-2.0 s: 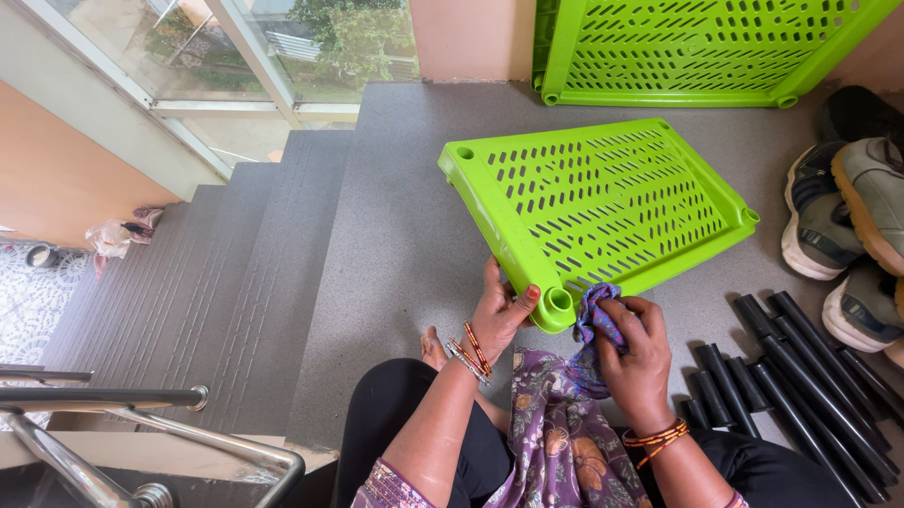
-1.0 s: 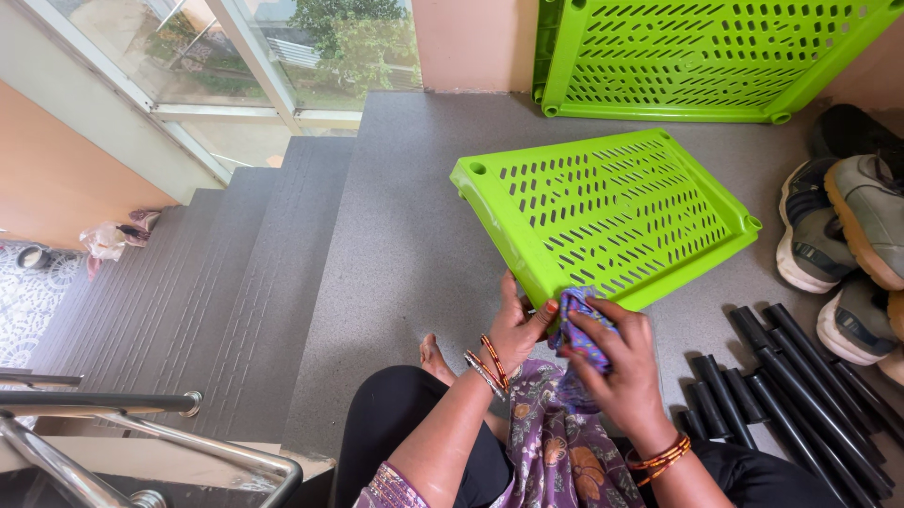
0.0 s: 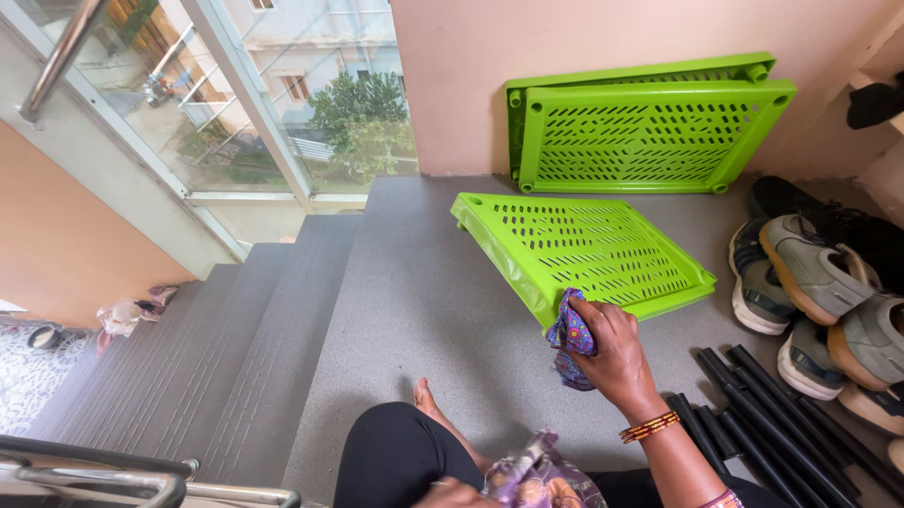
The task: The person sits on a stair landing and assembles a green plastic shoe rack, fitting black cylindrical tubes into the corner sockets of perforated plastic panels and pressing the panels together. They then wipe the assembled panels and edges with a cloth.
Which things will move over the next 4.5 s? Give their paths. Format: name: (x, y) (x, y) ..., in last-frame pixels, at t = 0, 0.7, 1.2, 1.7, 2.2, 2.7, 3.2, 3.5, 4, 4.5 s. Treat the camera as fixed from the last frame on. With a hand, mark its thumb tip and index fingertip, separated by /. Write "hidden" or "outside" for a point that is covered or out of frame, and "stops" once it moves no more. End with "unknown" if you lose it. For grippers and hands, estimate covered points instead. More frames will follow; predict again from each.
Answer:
green perforated plastic shelf panel: (586, 257) (593, 268) (614, 248) (614, 234) (657, 261) (670, 267) (678, 267) (669, 264) stops
purple patterned cloth: (571, 334) (612, 355) (594, 333) (552, 345) (576, 345) (577, 333) (563, 347) (541, 367) (555, 357) (564, 347)
left hand: outside/(465, 472) (513, 355)/(532, 293) (565, 346)/(549, 273) (548, 318)/(536, 279) (541, 345)/(543, 303) (542, 353)/(548, 318) (546, 353)/(548, 315) (539, 343)/(538, 307) (525, 345)/(536, 308) (528, 346)/(534, 306)
right hand: (570, 349)/(575, 300) (612, 372)/(605, 315) (601, 351)/(593, 305) (547, 361)/(560, 315) (584, 356)/(572, 319) (594, 356)/(578, 309) (566, 364)/(563, 331) (552, 383)/(546, 339) (566, 363)/(555, 325) (574, 355)/(560, 318)

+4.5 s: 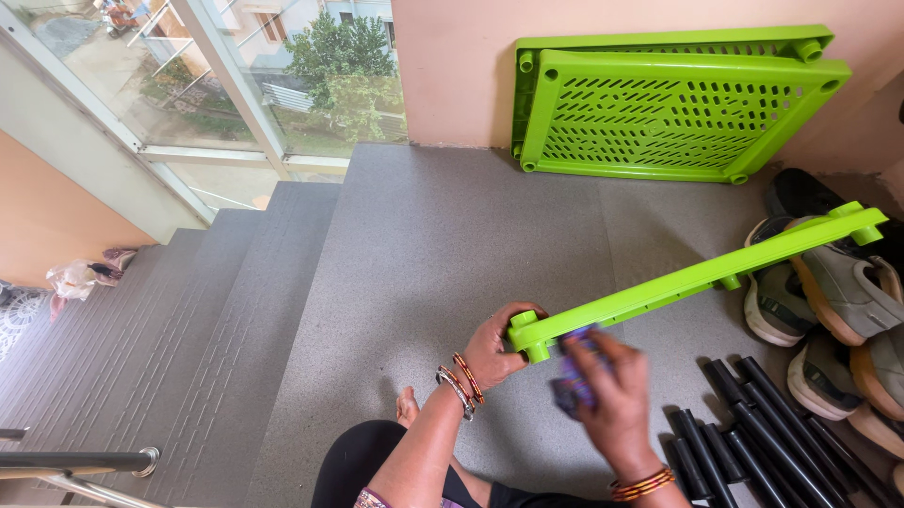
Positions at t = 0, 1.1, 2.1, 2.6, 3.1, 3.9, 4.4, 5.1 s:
green perforated plastic shelf panel: (699, 279) (702, 283) (683, 298) (660, 297) (671, 333) (656, 332) (667, 328) (663, 327)
purple patterned cloth: (576, 370) (539, 371) (594, 350) (534, 362) (532, 366) (500, 366) (548, 359) (503, 383)
left hand: (531, 360)/(541, 317) (542, 366)/(545, 321) (510, 349)/(511, 289) (495, 313)/(500, 318) (488, 308)/(495, 317) stops
right hand: (586, 377)/(575, 338) (540, 396)/(544, 347) (597, 354)/(615, 320) (543, 384)/(532, 337) (535, 386)/(529, 333) (500, 386)/(492, 343) (544, 376)/(550, 325) (507, 398)/(507, 338)

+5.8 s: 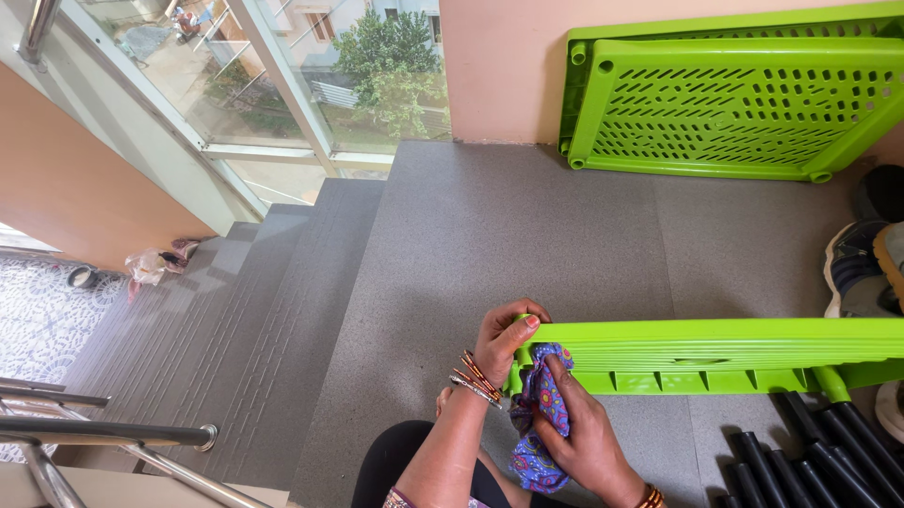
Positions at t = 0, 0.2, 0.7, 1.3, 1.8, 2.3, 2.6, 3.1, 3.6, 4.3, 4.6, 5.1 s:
purple patterned cloth: (542, 409) (546, 407) (586, 392) (563, 398) (562, 389) (621, 390) (626, 397) (577, 402) (555, 408) (567, 405) (651, 386) (631, 370)
left hand: (535, 322)/(545, 329) (532, 318)/(541, 327) (518, 307)/(546, 326) (528, 314)/(546, 327) (517, 311)/(547, 332) (525, 319)/(545, 328) (540, 331)/(547, 332) (539, 327)/(546, 331) (538, 327)/(544, 331) (539, 327)/(545, 332) (526, 327)/(534, 332) (505, 325)/(515, 329)
right hand: (540, 417)/(553, 355) (547, 420)/(555, 359) (580, 398)/(624, 333) (561, 408)/(569, 349) (565, 402)/(581, 336) (608, 400)/(648, 342) (616, 400)/(650, 343) (575, 413)/(583, 356) (550, 422)/(552, 358) (569, 411)/(580, 351) (655, 379)/(697, 329) (631, 376)/(650, 328)

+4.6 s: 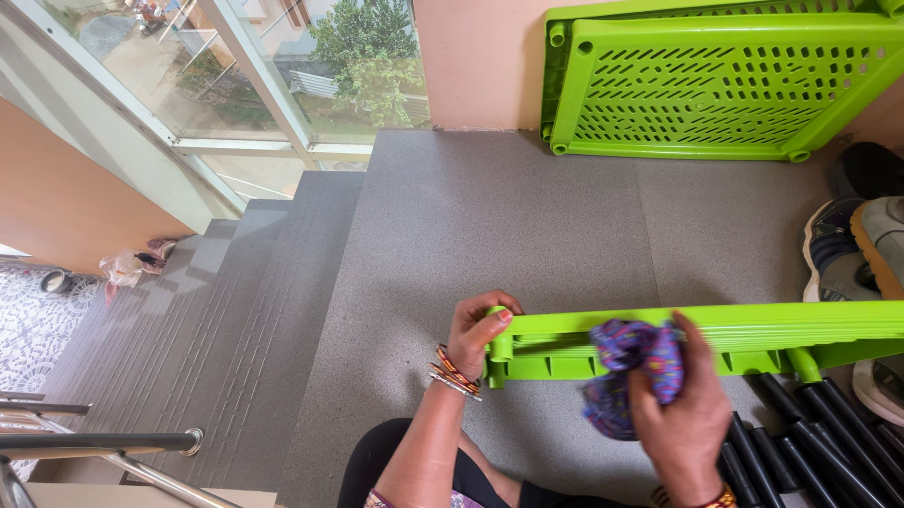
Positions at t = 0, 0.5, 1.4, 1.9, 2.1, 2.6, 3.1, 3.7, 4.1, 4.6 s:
green perforated plastic shelf panel: (699, 337) (700, 344) (704, 340) (692, 340) (689, 339) (686, 339) (685, 338) (680, 339) (682, 345) (663, 355)
purple patterned cloth: (633, 370) (614, 355) (616, 353) (558, 362) (556, 373) (565, 373) (588, 372) (642, 368) (637, 372) (678, 395)
left hand: (509, 315)/(517, 320) (488, 314)/(499, 318) (528, 340)/(514, 303) (518, 341)/(512, 305) (517, 338)/(511, 305) (528, 339)/(515, 305) (533, 338)/(513, 305) (527, 332)/(509, 299) (525, 329)/(508, 291) (601, 340)/(575, 297)
right hand: (638, 363)/(678, 312) (614, 360)/(632, 312) (617, 367)/(632, 311) (568, 387)/(557, 334) (568, 392)/(557, 347) (561, 379)/(571, 343) (583, 367)/(608, 339) (636, 362)/(656, 339) (629, 368)/(654, 336) (679, 404)/(707, 369)

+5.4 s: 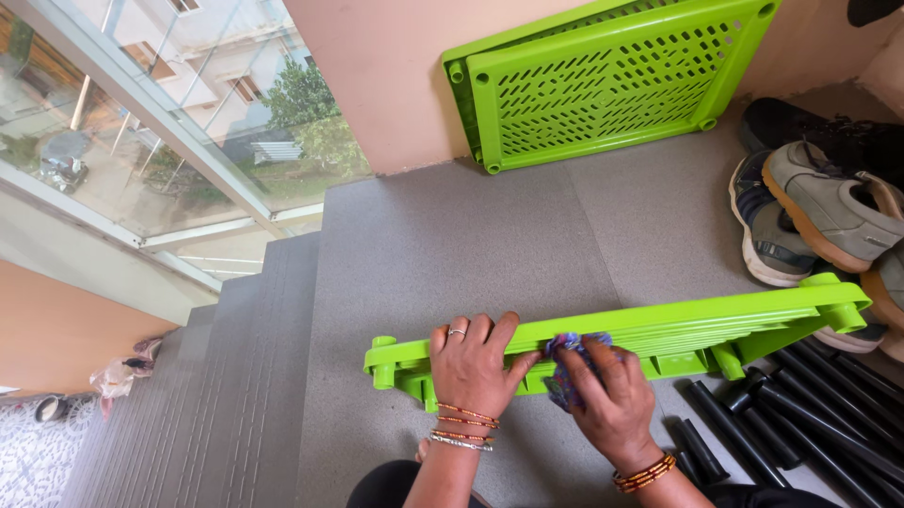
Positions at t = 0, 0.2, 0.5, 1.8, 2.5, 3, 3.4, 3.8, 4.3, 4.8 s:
green perforated plastic shelf panel: (607, 343) (602, 339) (596, 337) (597, 343) (597, 345) (599, 344) (592, 343) (584, 341) (581, 350) (536, 353)
purple patterned cloth: (568, 367) (561, 369) (574, 370) (630, 363) (603, 359) (589, 362) (662, 347) (631, 350) (640, 366) (609, 373)
left hand: (536, 357)/(514, 318) (535, 354)/(514, 316) (539, 351)/(511, 317) (538, 351)/(510, 317) (537, 352)/(512, 318) (536, 352)/(514, 319) (536, 350)/(508, 317) (535, 348)/(507, 314) (527, 349)/(499, 320) (498, 353)/(469, 316)
right hand: (569, 370)/(564, 344) (553, 385)/(555, 350) (573, 370)/(572, 326) (634, 353)/(643, 320) (615, 367)/(628, 317) (592, 357)/(598, 308) (670, 349)/(682, 292) (639, 349)/(660, 306) (644, 358)/(657, 324) (613, 364)/(619, 321)

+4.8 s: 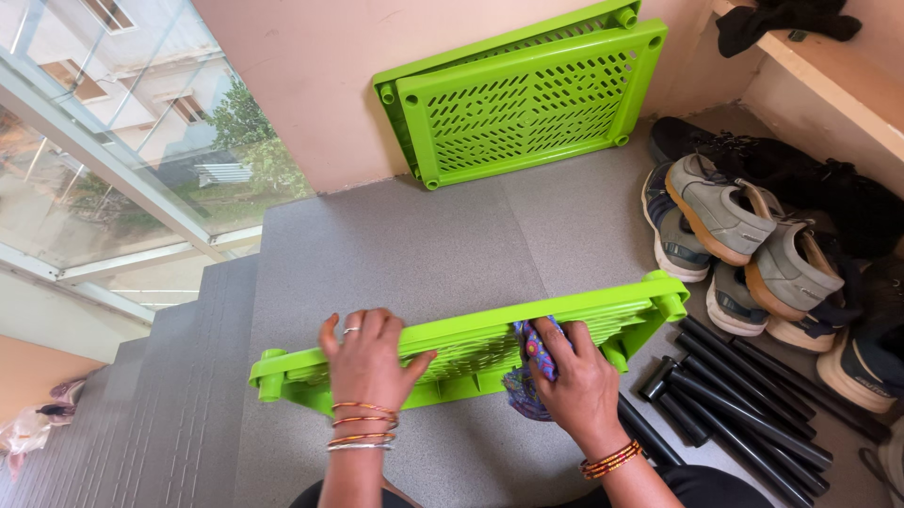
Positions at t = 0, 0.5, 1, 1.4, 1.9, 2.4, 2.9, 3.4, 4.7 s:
green perforated plastic shelf panel: (466, 353) (455, 356) (451, 355) (448, 355) (443, 356) (447, 353) (449, 353) (448, 355) (457, 354)
purple patterned cloth: (531, 367) (573, 348) (563, 352) (598, 346) (589, 341) (630, 324) (610, 324) (628, 313) (527, 364)
left hand: (432, 356)/(403, 322) (497, 344)/(497, 293) (497, 342)/(495, 294) (506, 338)/(495, 293) (502, 334)/(490, 289) (505, 335)/(494, 294) stops
right hand: (536, 359)/(538, 319) (569, 338)/(580, 302) (568, 342)/(575, 303) (603, 336)/(622, 299) (591, 336)/(613, 294) (635, 311)/(674, 293) (616, 324)/(637, 291) (637, 316)/(643, 281) (528, 361)/(536, 316)

